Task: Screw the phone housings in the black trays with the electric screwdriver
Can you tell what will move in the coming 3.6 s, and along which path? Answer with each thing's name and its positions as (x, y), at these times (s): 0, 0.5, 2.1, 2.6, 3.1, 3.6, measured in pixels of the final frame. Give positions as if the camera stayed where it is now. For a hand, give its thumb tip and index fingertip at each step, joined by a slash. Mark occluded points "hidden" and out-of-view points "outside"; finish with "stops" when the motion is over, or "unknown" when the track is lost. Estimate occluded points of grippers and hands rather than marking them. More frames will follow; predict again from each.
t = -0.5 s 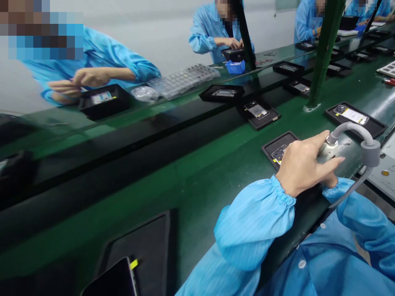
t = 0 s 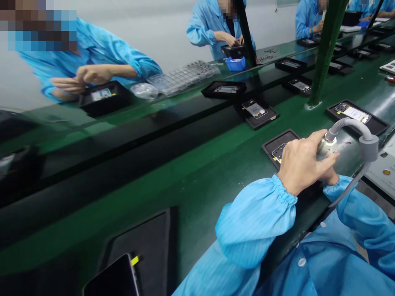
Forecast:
phone housing with yellow tab: (113, 281) (113, 281) outside outside outside hidden
black foam tray: (285, 154) (285, 154) (285, 154) (285, 154) (173, 234) outside
phone housing with yellow tab: (281, 153) hidden (293, 163) (299, 162) (223, 200) outside
white electric screwdriver: (327, 148) (330, 152) hidden (340, 148) stops
left hand: (336, 155)/(328, 133) (326, 157)/(321, 135) (135, 292)/outside (249, 215)/(254, 204) (182, 237)/(192, 221) outside

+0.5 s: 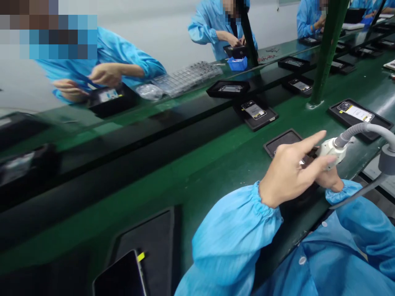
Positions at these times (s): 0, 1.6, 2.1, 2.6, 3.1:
phone housing with yellow tab: (121, 280) (117, 295) outside outside hidden
black foam tray: (288, 150) (288, 150) (288, 150) (174, 235) outside
phone housing with yellow tab: hidden (294, 164) (300, 163) (226, 200) outside
white electric screwdriver: (331, 153) hidden (341, 149) stops
left hand: (327, 158)/(322, 136) (141, 288)/(116, 295) (251, 215)/(255, 204) (185, 236)/(195, 221) outside
right hand: (299, 164)/(302, 159) (293, 174)/(297, 172) (315, 156)/(320, 158) (274, 213)/(269, 201) (250, 244)/(250, 232)

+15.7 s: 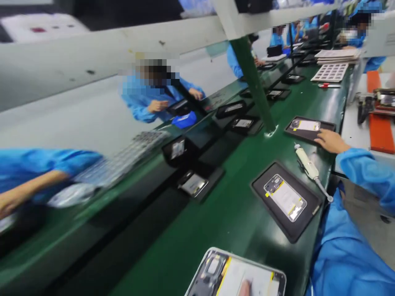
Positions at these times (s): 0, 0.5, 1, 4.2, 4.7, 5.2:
phone housing with yellow tab: hidden hidden (253, 290) hidden hidden outside
black foam tray: (310, 130) (310, 130) (310, 130) outside hidden hidden
right hand: (315, 139)/(317, 139) (307, 132)/(309, 129) (310, 124)/(309, 126) outside unknown

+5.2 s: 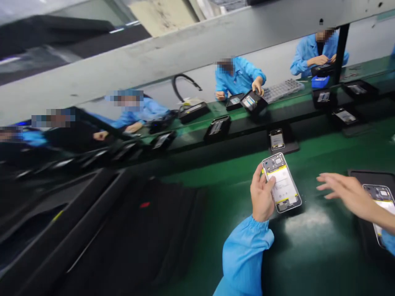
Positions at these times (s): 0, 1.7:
phone housing with yellow tab: (281, 183) outside
left hand: (277, 175)/(264, 164) outside
right hand: (328, 179)/(321, 177) outside

